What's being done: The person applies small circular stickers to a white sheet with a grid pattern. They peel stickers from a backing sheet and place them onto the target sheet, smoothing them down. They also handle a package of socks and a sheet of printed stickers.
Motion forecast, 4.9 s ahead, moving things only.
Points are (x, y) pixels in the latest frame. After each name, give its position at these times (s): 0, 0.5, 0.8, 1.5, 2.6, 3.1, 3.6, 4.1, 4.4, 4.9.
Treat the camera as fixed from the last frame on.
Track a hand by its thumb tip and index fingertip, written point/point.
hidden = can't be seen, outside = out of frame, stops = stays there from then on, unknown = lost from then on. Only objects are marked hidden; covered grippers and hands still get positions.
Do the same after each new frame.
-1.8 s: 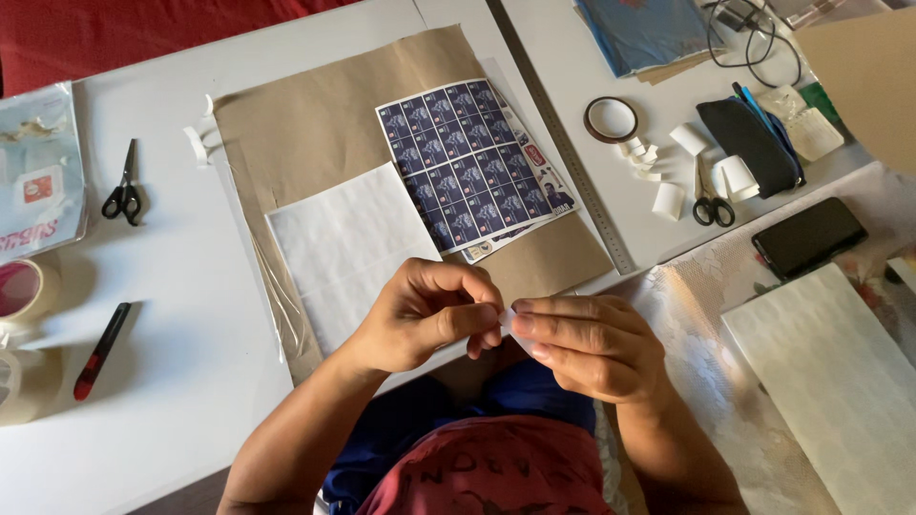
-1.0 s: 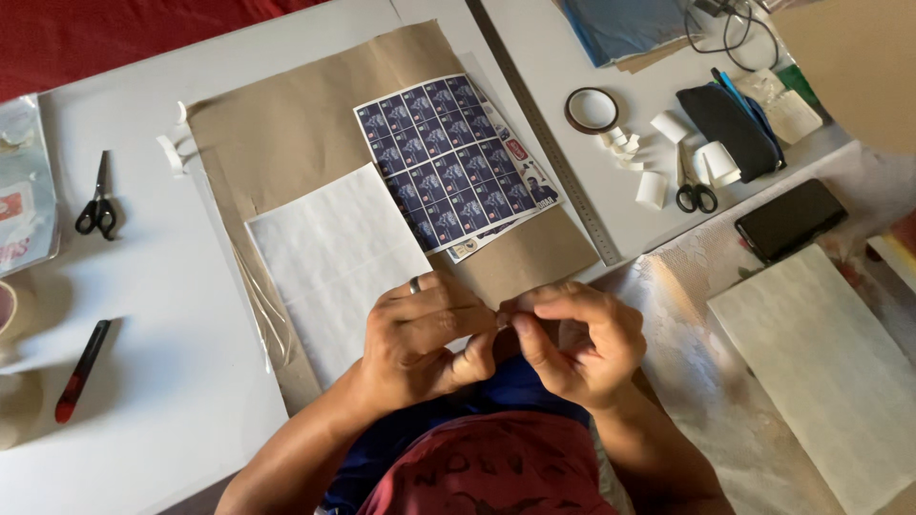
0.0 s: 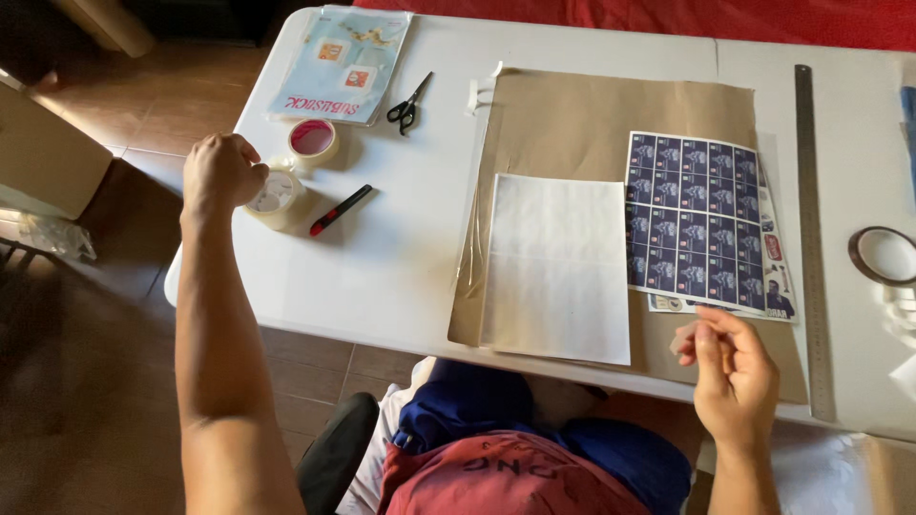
white paper sheets: (560, 267) (560, 267) (554, 264) (572, 245) (612, 185) (617, 183) (657, 229) (663, 232) (691, 244) (695, 260)
translucent tape strip: (684, 338) (584, 277) (560, 297) (625, 232) (613, 259) (674, 237) (797, 127) (788, 156) (791, 161) (799, 162)
left hand: (259, 168)/(256, 161) (502, 207)/(493, 170) (516, 199)/(492, 172) (514, 179)/(512, 168) (547, 193)/(541, 209) (538, 189)/(519, 218) (563, 220)/(517, 240) (582, 221)/(522, 245) (590, 230)/(528, 255) (597, 248)/(542, 275)
right hand: (705, 329)/(699, 313) (595, 260)/(592, 257) (567, 282)/(571, 279) (637, 222)/(633, 219) (628, 245)/(638, 218) (682, 235)/(685, 220) (838, 86)/(839, 55) (832, 145)/(806, 116) (770, 194)/(811, 123) (791, 176)/(818, 154)

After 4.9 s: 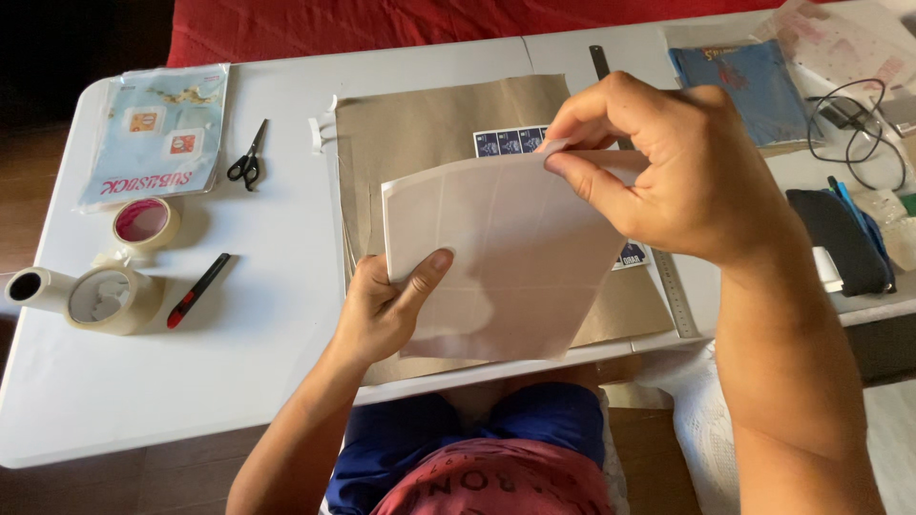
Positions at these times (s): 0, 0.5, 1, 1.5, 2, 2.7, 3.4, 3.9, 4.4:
white paper sheets: (501, 255) (489, 235) (481, 251) (473, 258) (482, 264) (488, 273) (500, 266) (485, 272) (459, 274)
translucent tape strip: (552, 147) (541, 151) (544, 153) (544, 156) (556, 174) hidden hidden hidden hidden
left hand: (442, 259)/(401, 300) (441, 264)/(433, 274) (384, 211)/(372, 252) (381, 210)/(365, 257) (379, 218)/(359, 275) (383, 228)/(362, 289) (401, 256)/(406, 251) (374, 241)/(389, 251) (304, 216)/(309, 276)
right hand: (553, 160)/(562, 138) (545, 162)/(548, 142) (545, 170)/(552, 144) (545, 169)/(551, 148) (550, 178)/(548, 163) (554, 196)/(554, 196) (568, 199)/(536, 176) (547, 204)/(499, 164) (592, 207)/(605, 158)

